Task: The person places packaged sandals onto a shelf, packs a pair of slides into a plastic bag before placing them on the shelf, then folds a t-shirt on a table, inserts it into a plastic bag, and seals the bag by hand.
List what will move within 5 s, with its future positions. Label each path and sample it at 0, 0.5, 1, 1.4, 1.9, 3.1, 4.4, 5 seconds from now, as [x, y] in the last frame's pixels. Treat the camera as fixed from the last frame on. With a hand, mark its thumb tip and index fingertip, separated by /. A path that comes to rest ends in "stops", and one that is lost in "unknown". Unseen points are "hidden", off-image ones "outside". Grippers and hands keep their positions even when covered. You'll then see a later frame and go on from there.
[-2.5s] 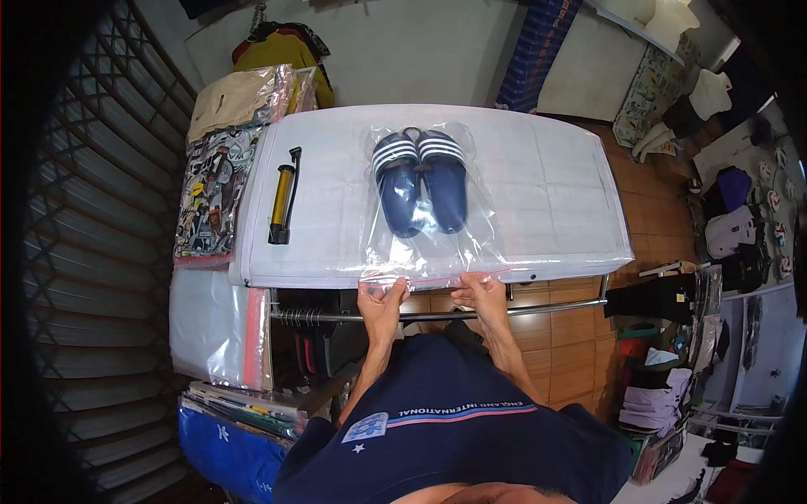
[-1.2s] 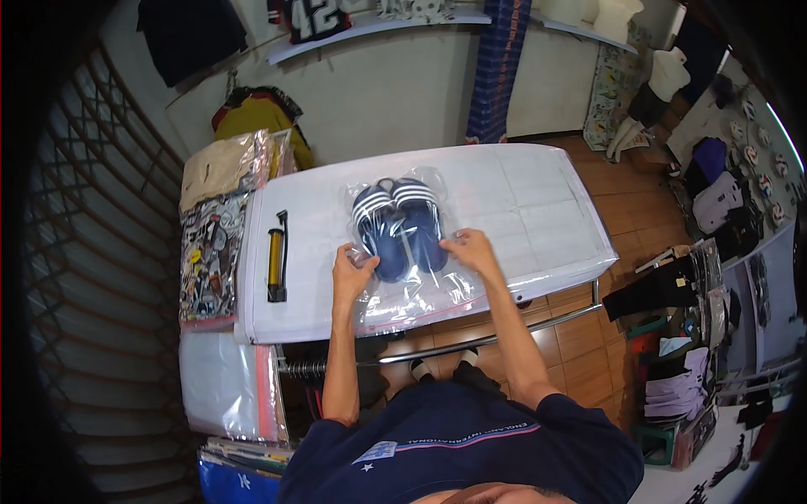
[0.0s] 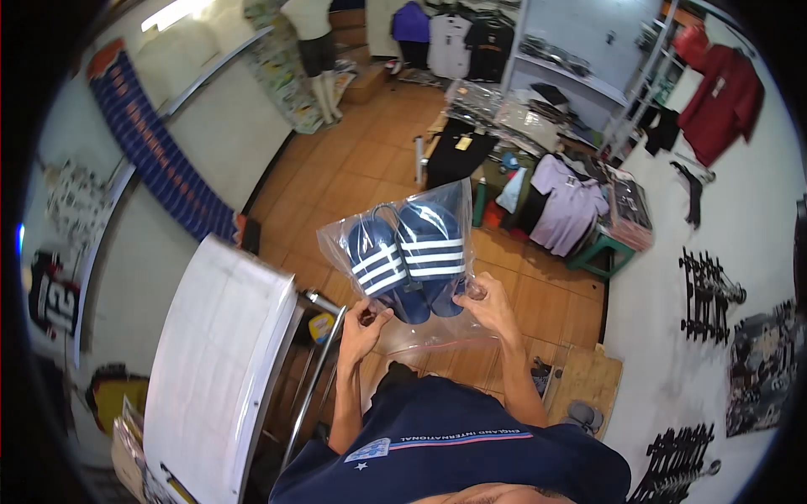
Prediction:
navy striped sandals in clear bag: [406, 262] [449, 221] [403, 175] [365, 144] [362, 91] [408, 50] [478, 40] [521, 44]
left hand: [389, 313]/[378, 317] [418, 231]/[427, 235] [358, 176]/[389, 185] [329, 154]/[348, 159] [335, 97]/[341, 97] [388, 52]/[391, 51] [465, 36]/[471, 39] [506, 40]/[512, 43]
right hand: [455, 299]/[462, 287] [494, 227]/[496, 223] [447, 165]/[445, 161] [404, 126]/[391, 119] [385, 76]/[381, 79] [422, 54]/[423, 56] [477, 44]/[481, 46] [520, 46]/[526, 50]

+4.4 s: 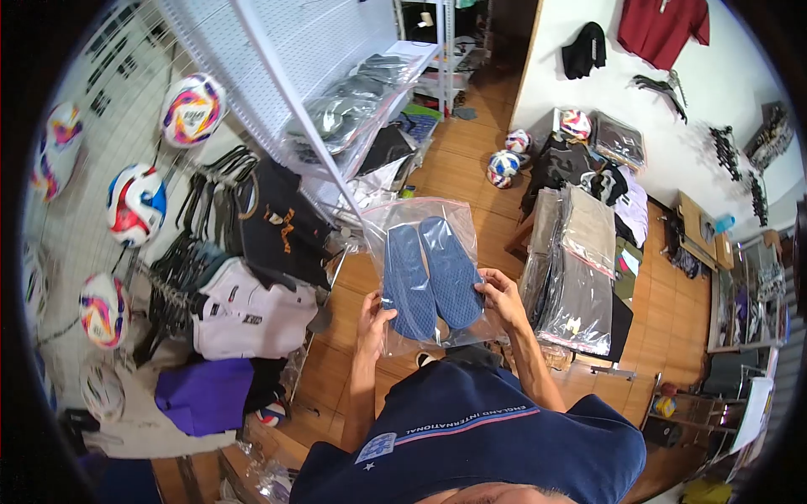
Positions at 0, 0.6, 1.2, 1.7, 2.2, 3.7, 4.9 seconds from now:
navy striped sandals in clear bag: [429, 275] [429, 158] [396, 100] [368, 84] [350, 90] [349, 91] hidden
left hand: [393, 311]/[386, 291] [401, 189]/[394, 177] [385, 126]/[372, 123] [364, 98]/[352, 102] [366, 97]/[348, 103] [366, 114]/[351, 125] [432, 322]/[435, 328]
right hand: [478, 287]/[475, 275] [470, 168]/[473, 159] [432, 99]/[431, 91] [398, 80]/[397, 76] [375, 87]/[370, 83] [335, 87]/[336, 78] [337, 296]/[337, 294]

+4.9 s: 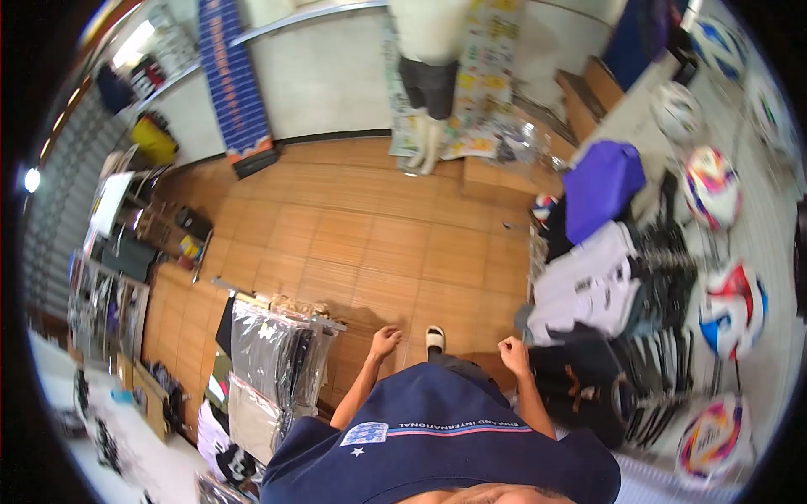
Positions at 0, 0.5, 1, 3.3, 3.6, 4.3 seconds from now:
left hand: [401, 336]/[399, 331] [367, 388]/[366, 393] [310, 284]/[315, 288] [229, 287]/[233, 294] [221, 296]/[225, 294] [173, 345]/[176, 342]
right hand: [501, 342]/[502, 344] [430, 268]/[432, 271] [412, 238]/[414, 243] [191, 229]/[193, 228] [174, 257]/[175, 257] [158, 274]/[160, 275]

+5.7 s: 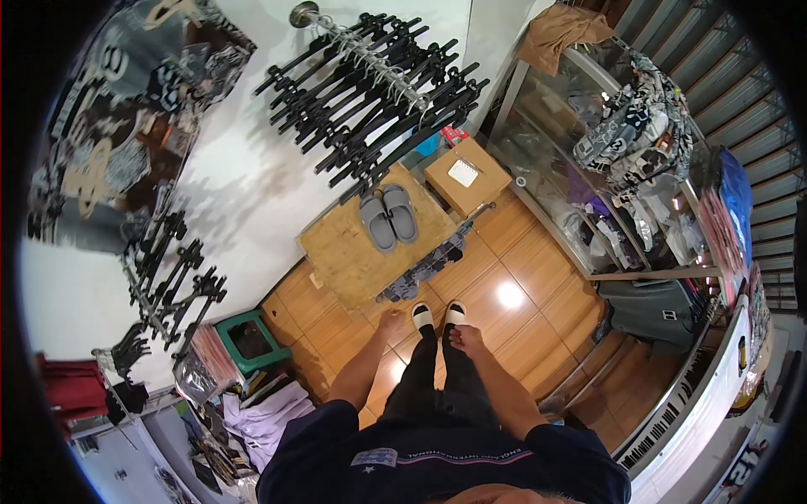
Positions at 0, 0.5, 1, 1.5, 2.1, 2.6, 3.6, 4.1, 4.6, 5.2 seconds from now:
pair of gray slides: [388, 218] [388, 218] [387, 217] [399, 209] [499, 265] [603, 341] [674, 470] [663, 475] [662, 480] [657, 480]
left hand: [403, 313]/[402, 316] [390, 235]/[393, 236] [385, 223]/[383, 219] [397, 228]/[392, 225] [481, 285]/[481, 283] [576, 358]/[575, 358] [665, 467]/[661, 465] [664, 477]/[660, 472] [663, 482]/[663, 478] [706, 423]/[702, 423]
right hand: [456, 325]/[452, 326] [422, 270]/[419, 274] [416, 263]/[414, 267] [422, 247]/[420, 247] [489, 291]/[487, 288] [581, 365]/[580, 362] [661, 471]/[659, 469] [659, 480]/[656, 478] [657, 486]/[652, 486] [684, 461]/[683, 467]

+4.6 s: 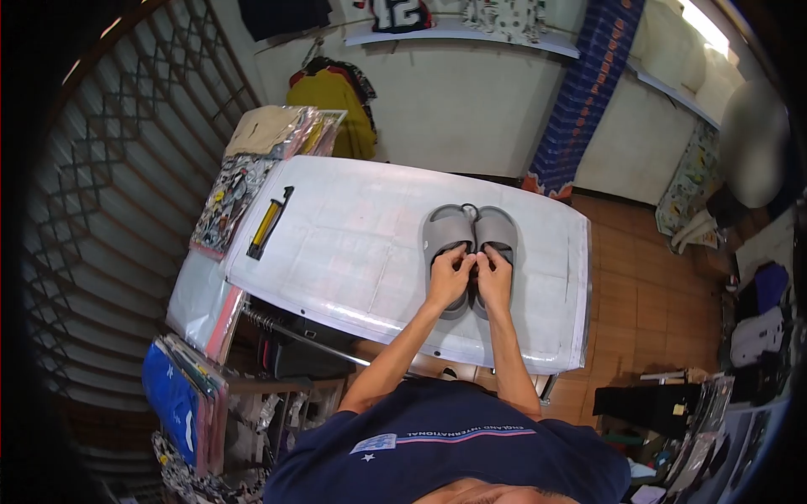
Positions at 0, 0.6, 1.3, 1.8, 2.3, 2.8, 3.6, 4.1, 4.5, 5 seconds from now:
clear plastic bag with red strip: [203, 302] [203, 302] [198, 306] [200, 301] [197, 280] [219, 211] [329, 225] [328, 227] stops
left hand: [471, 255]/[465, 246] [351, 300]/[357, 293] [230, 308]/[224, 306] [224, 306]/[225, 306] [178, 283]/[179, 284] [257, 221]/[259, 218] [346, 284]/[345, 281] [339, 265]/[336, 267] [336, 284]/[337, 277] [316, 290]/[322, 279]
right hand: [481, 254]/[484, 249] [421, 279]/[431, 265] [326, 288]/[325, 282] [328, 285]/[328, 280] [327, 284]/[327, 279] [331, 278]/[335, 273] [378, 263]/[380, 266] [368, 280]/[370, 284] [375, 263]/[380, 268] [409, 254]/[409, 258]

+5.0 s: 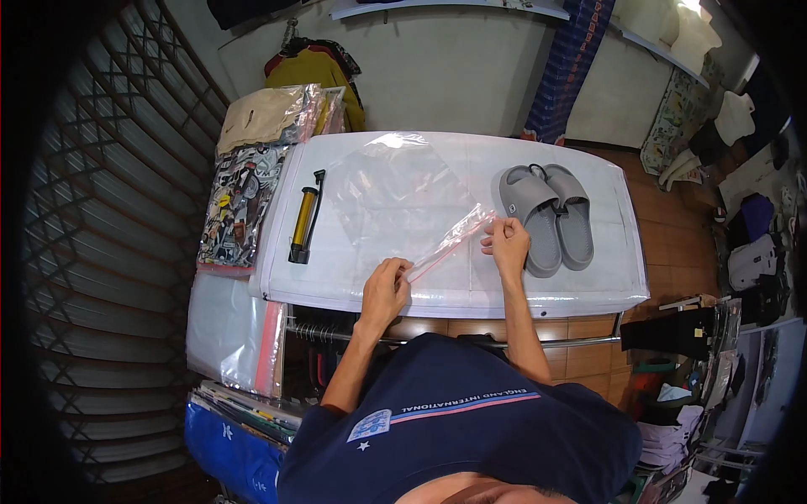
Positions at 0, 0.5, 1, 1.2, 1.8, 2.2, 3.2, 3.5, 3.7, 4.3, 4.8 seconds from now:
pair of gray slides: [546, 218] [546, 218] [546, 218] [546, 216] [543, 213] [522, 232] [501, 255] [496, 249] [491, 248] [472, 249] [472, 249]
clear plastic bag with red strip: [403, 205] [398, 208] [401, 204] [405, 206] [417, 205] [415, 205] [417, 214] [409, 219] [407, 226] [395, 226] [379, 228]
left hand: [403, 281]/[407, 267] [389, 297]/[399, 276] [412, 269]/[414, 246] [423, 260]/[421, 241] [433, 265]/[439, 254] [450, 264]/[442, 232] [443, 264]/[457, 239] [442, 272]/[458, 240] [444, 275]/[458, 241] [440, 290]/[424, 258] [438, 294]/[407, 274]
right hand: [496, 221]/[494, 226] [482, 223]/[490, 212] [491, 231]/[497, 219] [546, 222]/[557, 221] [559, 208]/[559, 203] [553, 229]/[538, 219] [515, 243]/[502, 241] [502, 238]/[492, 237] [495, 236]/[485, 235] [498, 203]/[500, 203] [460, 189]/[457, 186]

